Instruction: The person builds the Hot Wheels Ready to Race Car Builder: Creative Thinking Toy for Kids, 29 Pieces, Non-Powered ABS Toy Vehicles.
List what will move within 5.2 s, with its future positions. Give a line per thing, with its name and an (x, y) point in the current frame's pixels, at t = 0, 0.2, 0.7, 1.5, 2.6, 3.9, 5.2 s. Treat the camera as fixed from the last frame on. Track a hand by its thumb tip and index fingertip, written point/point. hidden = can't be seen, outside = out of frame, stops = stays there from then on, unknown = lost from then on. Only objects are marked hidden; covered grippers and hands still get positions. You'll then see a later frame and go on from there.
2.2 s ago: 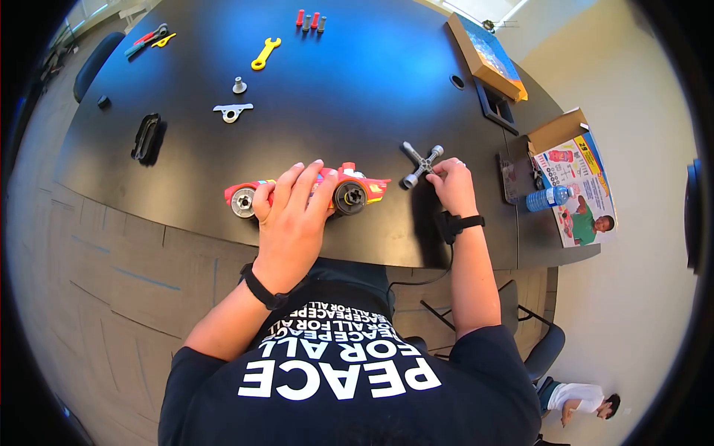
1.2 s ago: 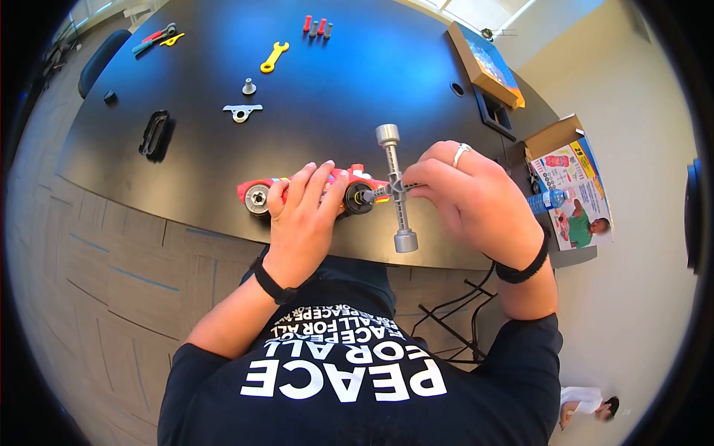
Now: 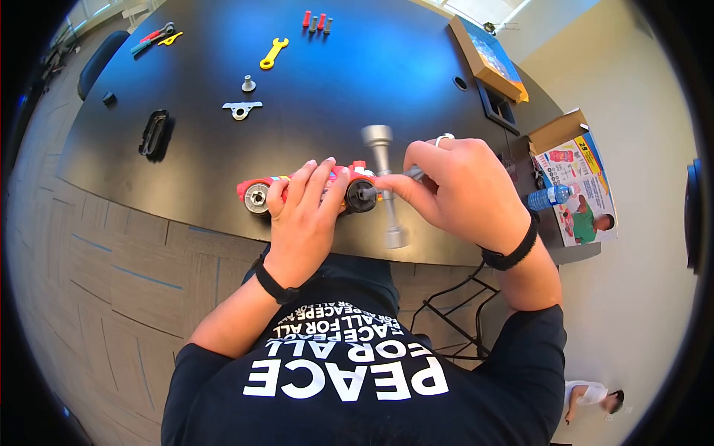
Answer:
red and yellow toy car: (317, 188) (317, 189) (321, 191) (334, 201) (308, 174) (378, 172) (454, 219)
gray cross wrench: (386, 185) (378, 189) (397, 194) (471, 202) (462, 194) stops
gray bumper bracket with ring: (241, 109) (241, 109) (241, 109) (241, 109) (241, 109) (241, 109) (382, 147)
left hand: (334, 200)/(343, 170) (334, 201)/(340, 171) (335, 202)/(343, 172) (330, 217)/(348, 194) (354, 394)/(317, 426) (259, 160)/(280, 132) (378, 150)/(387, 121)
right hand: (388, 182)/(417, 167) (388, 187)/(416, 172) (413, 204)/(415, 184) (476, 213)/(478, 205) (394, 218)/(399, 195) (344, 213)/(348, 151) (412, 231)/(346, 204)

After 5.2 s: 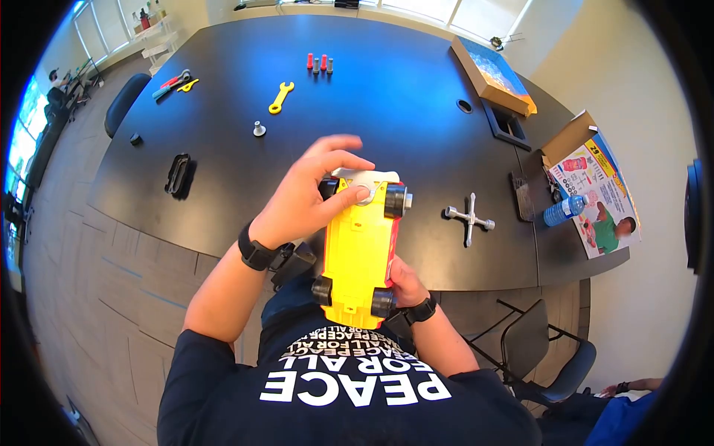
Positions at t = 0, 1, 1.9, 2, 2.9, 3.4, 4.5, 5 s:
red and yellow toy car: (360, 248) (372, 242) (376, 237) (378, 236) (382, 235) (354, 240) (320, 243) (301, 249)
gray cross wrench: (470, 219) (470, 219) (470, 219) (470, 219) (470, 219) (470, 219) (423, 174) (353, 186)
gray bumper bracket with ring: (367, 183) (332, 188) stops
gray wide-head screw: (259, 129) (262, 130) (350, 148) (366, 168) (332, 197) stops
left hand: (362, 186)/(368, 159) (257, 129)/(268, 116) (348, 155)/(345, 142) (358, 172)/(356, 159) (344, 176)/(335, 135) (330, 234)/(329, 210) (319, 236)/(318, 201) (324, 244)/(320, 203)
right hand: (400, 259)/(345, 237) (399, 246)/(358, 242) (395, 249)/(354, 241) (396, 246)/(354, 239) (397, 249)/(355, 242) (418, 231)/(414, 238) (441, 172)/(444, 164) (377, 181)/(360, 177)

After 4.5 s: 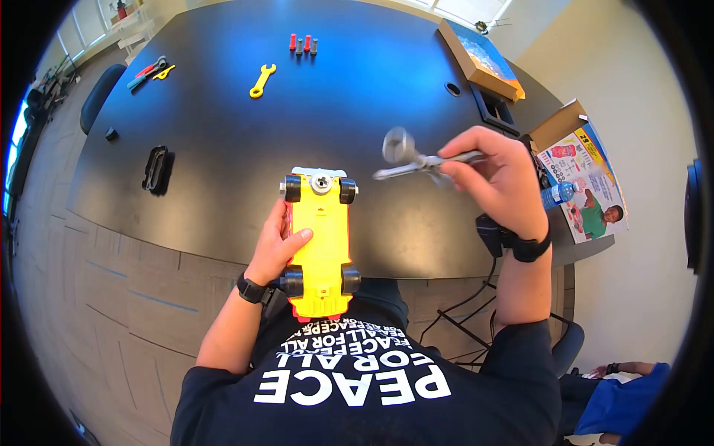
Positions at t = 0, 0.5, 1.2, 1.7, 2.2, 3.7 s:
red and yellow toy car: (320, 245) (322, 250) (321, 252) (320, 245) (291, 213) (314, 154)
gray cross wrench: (424, 163) (344, 177) (339, 183) (361, 177) (478, 209) (445, 205)
left hand: (309, 228)/(305, 190) (315, 237)/(308, 192) (318, 241)/(310, 195) (310, 235)/(305, 192) (267, 224)/(257, 174) (319, 178)/(342, 151)
right hand: (444, 161)/(446, 153) (374, 170)/(356, 167) (351, 181)/(356, 165) (384, 175)/(386, 163) (486, 221)/(483, 220) (449, 219)/(451, 212)

